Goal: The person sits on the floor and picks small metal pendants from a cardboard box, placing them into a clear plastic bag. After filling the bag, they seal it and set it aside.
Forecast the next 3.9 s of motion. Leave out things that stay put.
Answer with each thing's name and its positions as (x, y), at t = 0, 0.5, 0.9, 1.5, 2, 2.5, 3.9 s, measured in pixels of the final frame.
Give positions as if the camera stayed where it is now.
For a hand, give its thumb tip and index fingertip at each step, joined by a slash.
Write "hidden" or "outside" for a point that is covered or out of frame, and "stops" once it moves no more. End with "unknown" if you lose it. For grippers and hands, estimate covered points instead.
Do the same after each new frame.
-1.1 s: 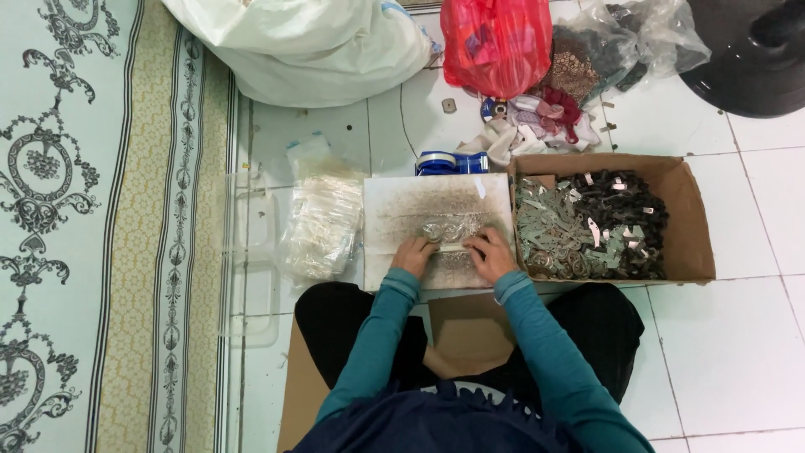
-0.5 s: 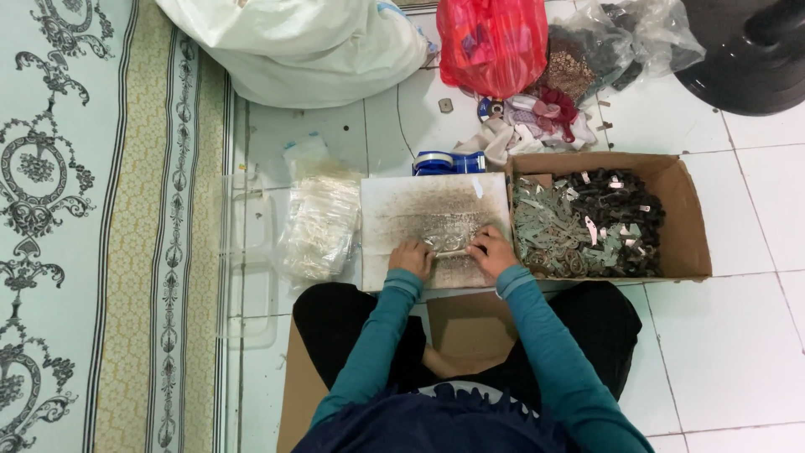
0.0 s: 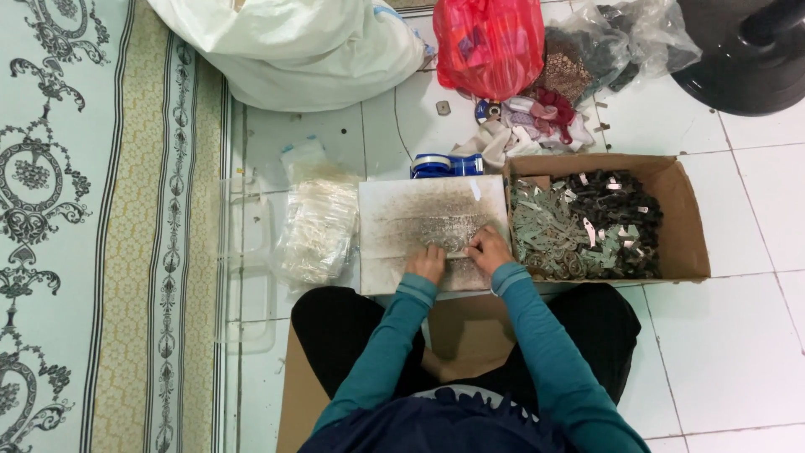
left hand: (437, 253)/(437, 258) (447, 279)/(457, 258) (450, 283)/(455, 260) (446, 284)/(463, 258) (445, 286)/(464, 258) (441, 285)/(461, 259) (438, 289)/(460, 261)
right hand: (465, 249)/(473, 247) (463, 252)/(471, 248) (462, 235)/(466, 233) (473, 166)/(468, 162) (472, 158)/(472, 163) (470, 162)/(468, 152) (494, 158)/(490, 146)

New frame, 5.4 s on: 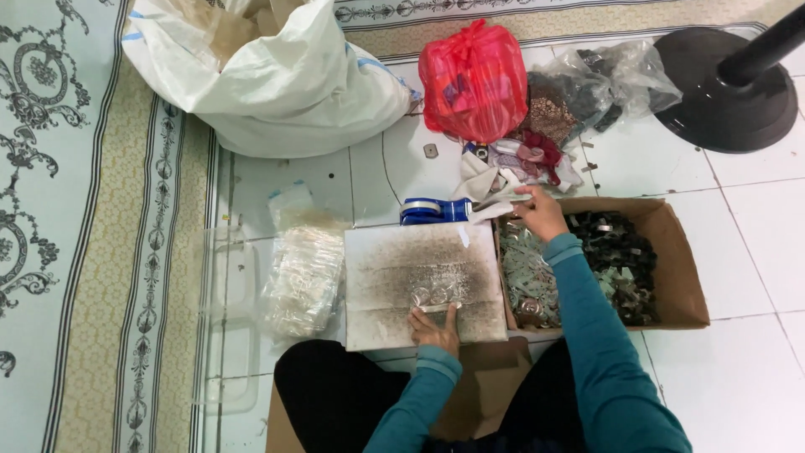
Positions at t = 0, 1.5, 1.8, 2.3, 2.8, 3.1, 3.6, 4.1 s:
small clear plastic bag of metal pendants: (438, 291) (434, 290) (435, 292) (438, 289) (441, 292) (436, 294) (302, 355) (227, 386)
white cloth scrap: (496, 195) (501, 212) stops
left hand: (432, 335)/(452, 305) (454, 325)/(440, 315) (455, 324)/(435, 314) (453, 326)/(458, 301) (437, 307)/(436, 311) (430, 310)/(430, 313) (294, 356)/(291, 361) (219, 381)/(218, 386)
right hand: (516, 206)/(515, 192) (443, 307)/(428, 271) (444, 304)/(429, 268) (438, 310)/(451, 258) (449, 315)/(451, 304) (443, 319)/(443, 310) (310, 363)/(309, 360) (229, 391)/(227, 389)

